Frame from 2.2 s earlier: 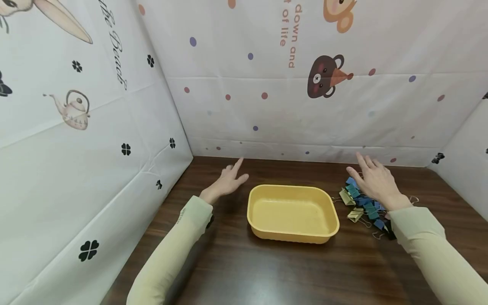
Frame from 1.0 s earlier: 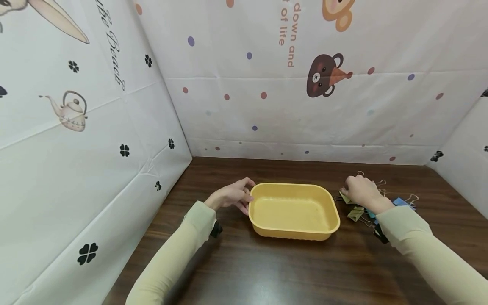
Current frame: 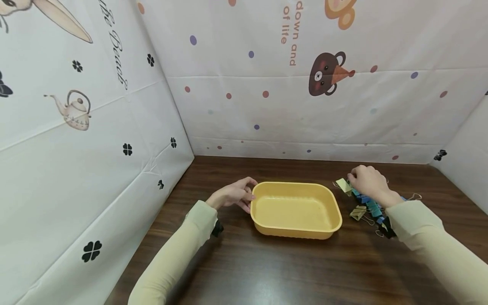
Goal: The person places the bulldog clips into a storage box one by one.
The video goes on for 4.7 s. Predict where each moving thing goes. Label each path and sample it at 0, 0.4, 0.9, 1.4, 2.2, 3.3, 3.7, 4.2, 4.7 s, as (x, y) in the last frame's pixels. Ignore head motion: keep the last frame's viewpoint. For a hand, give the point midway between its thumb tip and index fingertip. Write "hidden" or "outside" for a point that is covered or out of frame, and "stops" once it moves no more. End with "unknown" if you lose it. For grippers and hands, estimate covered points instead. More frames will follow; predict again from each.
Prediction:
yellow binder clip: (343, 186) (338, 180) (324, 179) (308, 183) (287, 191) (274, 206) stops
right hand: (358, 181) (351, 174) (332, 172) (317, 177) (297, 184) (290, 183) (334, 167) (361, 172) (368, 179)

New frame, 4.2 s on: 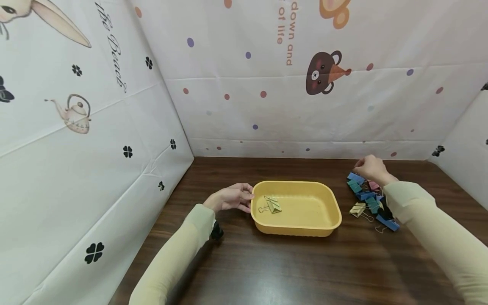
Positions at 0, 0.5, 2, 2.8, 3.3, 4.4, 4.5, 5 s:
teal binder clip: (355, 186) (355, 186) (341, 178) (324, 174) (309, 177) (289, 199) (289, 204) (289, 204)
right hand: (360, 170) (366, 177) (353, 169) (333, 165) (318, 168) (294, 189) (294, 187) (328, 162)

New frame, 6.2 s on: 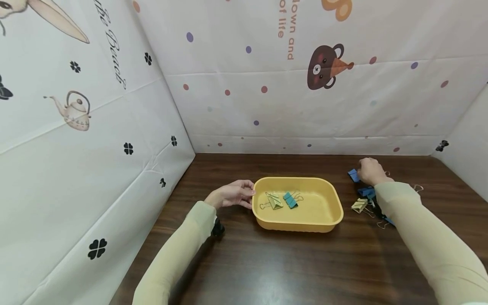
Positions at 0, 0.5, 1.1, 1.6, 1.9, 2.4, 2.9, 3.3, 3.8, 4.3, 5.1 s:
blue binder clip: (354, 175) (353, 178) (347, 170) (336, 166) (328, 165) (315, 174) (312, 186) (309, 200) stops
right hand: (363, 167) (365, 170) (359, 162) (347, 156) (339, 156) (325, 163) (318, 176) (323, 176) (371, 160) (388, 179) (387, 182)

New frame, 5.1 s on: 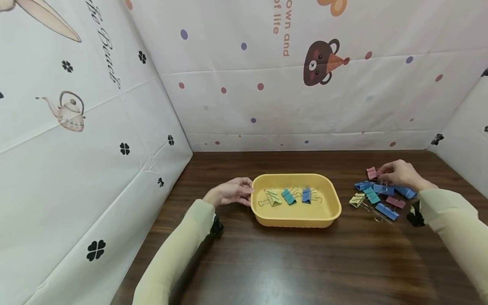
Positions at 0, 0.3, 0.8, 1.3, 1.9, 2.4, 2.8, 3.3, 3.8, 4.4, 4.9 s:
wide blue binder clip: (384, 190) (384, 187) (383, 180) (370, 170) (347, 167) (329, 174) (318, 180) (310, 193) (312, 209) stops
right hand: (384, 177) (387, 174) (388, 165) (378, 156) (354, 153) (335, 159) (323, 167) (312, 180) (313, 184) (362, 160) (387, 164)

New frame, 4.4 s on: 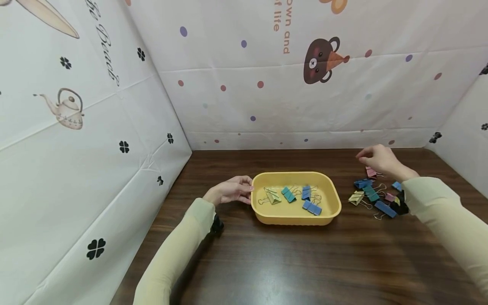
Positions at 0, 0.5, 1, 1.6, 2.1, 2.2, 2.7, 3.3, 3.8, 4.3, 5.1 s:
pink binder clip: (371, 171) (371, 171) (371, 170) (371, 173) (366, 168) (365, 167) (352, 161) (335, 160) (324, 165) (313, 175) (299, 199)
right hand: (361, 158) (387, 162) (388, 164) (385, 164) (380, 158) (379, 157) (365, 149) (347, 147) (333, 152) (321, 162) (304, 183)

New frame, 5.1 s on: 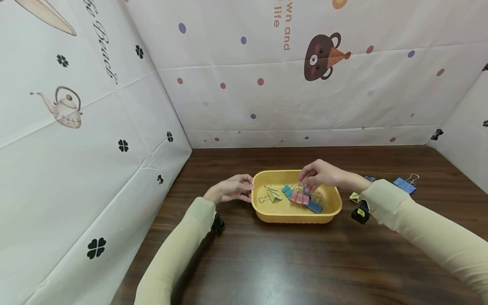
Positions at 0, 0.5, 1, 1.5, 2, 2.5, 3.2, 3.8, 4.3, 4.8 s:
pink binder clip: (300, 197) (298, 209) stops
blue binder clip: (369, 179) (369, 179) (369, 179) (361, 181) (362, 177) (361, 177) (351, 171) (337, 167) (324, 165) (310, 170)
right hand: (305, 182) (341, 160) unknown

